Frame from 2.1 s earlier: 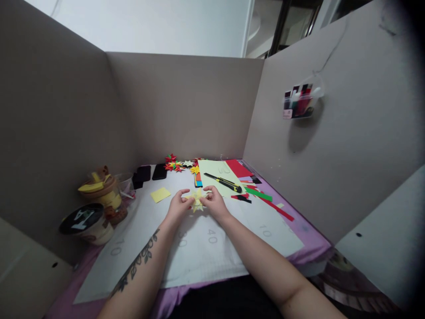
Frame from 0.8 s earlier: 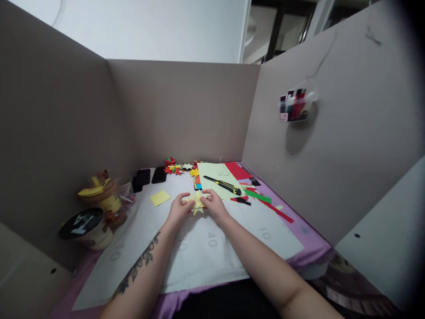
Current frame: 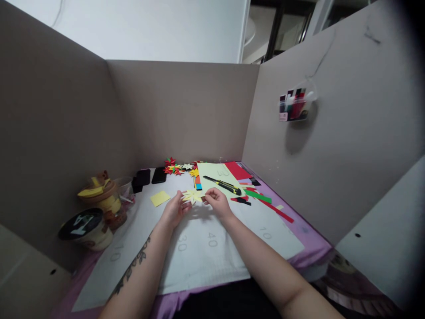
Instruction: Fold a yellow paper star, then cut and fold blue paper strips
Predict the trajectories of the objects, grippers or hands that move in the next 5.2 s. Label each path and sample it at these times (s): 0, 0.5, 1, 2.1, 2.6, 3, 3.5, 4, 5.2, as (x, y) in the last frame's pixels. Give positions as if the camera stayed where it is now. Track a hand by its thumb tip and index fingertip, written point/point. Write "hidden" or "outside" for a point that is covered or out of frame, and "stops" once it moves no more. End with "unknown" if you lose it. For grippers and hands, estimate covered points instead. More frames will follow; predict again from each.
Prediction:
pale yellow paper star: (193, 197) (197, 201) (196, 202) (193, 203) (188, 166) (183, 165) stops
black and yellow utility knife: (224, 185) (224, 185) (224, 185) (224, 185) (224, 185) (224, 185) (224, 185) (224, 185) (166, 193)
left hand: (184, 191)/(189, 193) (193, 198)/(189, 192) (193, 200)/(190, 195) (191, 204)/(189, 197) (190, 200)/(187, 199) unknown
right hand: (205, 196)/(206, 196) (203, 198)/(205, 194) (200, 202)/(203, 198) (198, 203)/(203, 206) (192, 167)/(191, 169) (187, 164)/(187, 165) (196, 193)/(193, 194) (206, 201)/(202, 195) (170, 193)/(170, 187)

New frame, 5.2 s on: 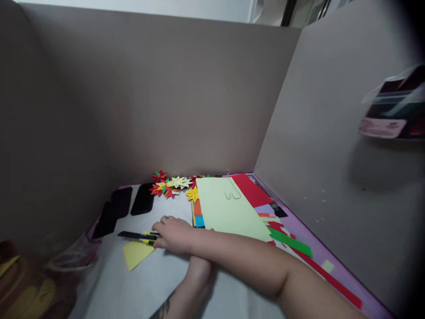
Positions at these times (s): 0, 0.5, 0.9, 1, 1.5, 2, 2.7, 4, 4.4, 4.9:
pale green paper sheet: (227, 206) (232, 206) (244, 212) (255, 222) (251, 228) (240, 206) (235, 196) (235, 192) stops
stack of colored paper sheets: (198, 212) (198, 212) (198, 212) (198, 212) (198, 212) (198, 212) (198, 212) (198, 212) (211, 218) (207, 215)
right hand: (153, 246)/(155, 232) (258, 231)/(243, 219) (299, 223)/(293, 215) (309, 228)/(293, 223) (288, 243)/(279, 233) (278, 205)/(273, 195) unknown

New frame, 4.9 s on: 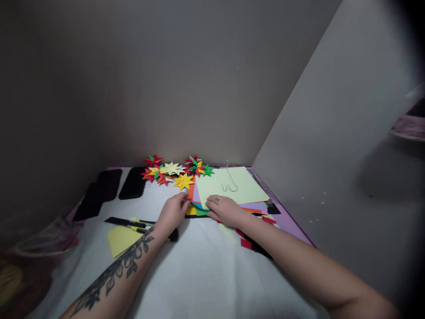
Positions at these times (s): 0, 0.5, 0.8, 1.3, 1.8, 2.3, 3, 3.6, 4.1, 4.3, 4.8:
stack of colored paper sheets: (200, 206) (199, 201) (201, 194) (206, 187) (206, 188) (205, 186) (205, 187) (206, 188) (204, 195) stops
green and light blue paper sheets: (201, 212) (201, 212) (199, 194) hidden hidden hidden hidden (208, 200) stops
left hand: (188, 202)/(191, 197) (186, 201)/(181, 193) (183, 199)/(178, 192) (192, 206)/(188, 200) (192, 208)/(186, 197) (200, 206)/(198, 198) (201, 213)/(198, 205) (204, 205)/(205, 203) (204, 206)/(205, 201) (204, 204)/(205, 201) (210, 206)/(207, 203)
right hand: (208, 214)/(206, 208) (210, 216)/(204, 207) (213, 205)/(206, 201) (218, 198)/(217, 202) (218, 196)/(218, 201) (220, 197)/(220, 202) (220, 198)/(220, 202) (219, 199)/(219, 204) (223, 204)/(214, 202) (219, 205)/(213, 201) (216, 204)/(212, 200)

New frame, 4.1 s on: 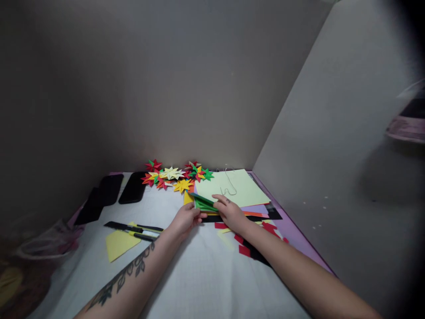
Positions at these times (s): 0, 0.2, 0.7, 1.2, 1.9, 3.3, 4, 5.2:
stack of colored paper sheets: (204, 199) (203, 197) (202, 197) (204, 200) (201, 195) (199, 193) stops
green and light blue paper sheets: (205, 206) (204, 206) (204, 204) hidden hidden hidden (200, 200) (201, 198)
left hand: (202, 211)/(203, 206) (202, 208)/(203, 206) (207, 210)/(205, 207) (203, 208)/(202, 205) (209, 199)/(206, 202) (211, 201)/(206, 201) (209, 202)/(206, 203) (205, 201)/(205, 202)
right hand: (221, 209)/(212, 207) (216, 210)/(210, 206) (214, 209)/(210, 205) (218, 205)/(212, 199) (211, 206)/(210, 206) (207, 198)/(207, 187) (206, 201)/(202, 192) (207, 200)/(201, 200)

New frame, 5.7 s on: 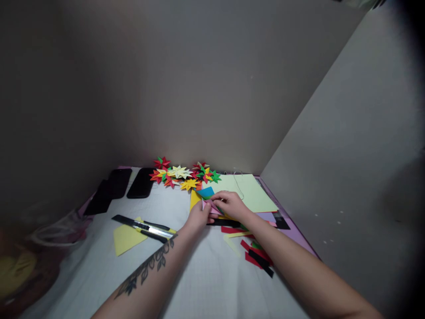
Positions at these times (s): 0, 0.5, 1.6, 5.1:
stack of colored paper sheets: (207, 193) (207, 193) (206, 193) (205, 207)
green and light blue paper sheets: (209, 200) (212, 203) (212, 203) (155, 259)
left hand: (211, 202)/(213, 204) (212, 202)/(213, 203) (211, 200)/(212, 203) (151, 264)/(155, 249)
right hand: (216, 201)/(210, 201) (216, 202)/(210, 201) (216, 202)/(209, 200) (234, 235)/(229, 224)

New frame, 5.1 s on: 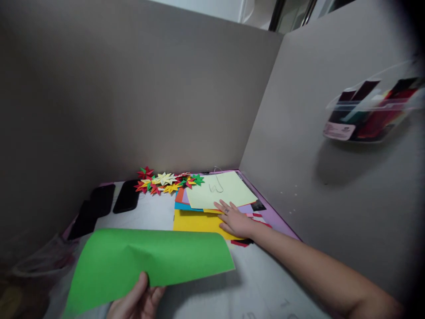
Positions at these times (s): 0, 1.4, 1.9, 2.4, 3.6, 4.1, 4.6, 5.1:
green and light blue paper sheets: (149, 261) hidden (191, 276) outside (153, 305) (153, 316) stops
red and white paper star: hidden (185, 174) (184, 184) stops
right hand: (221, 226)/(217, 218) (190, 171)/(186, 170) (199, 215)/(194, 207) outside/(225, 288) (181, 280)/(185, 240) (181, 294)/(183, 246) (181, 305)/(177, 258) (183, 301)/(173, 274)

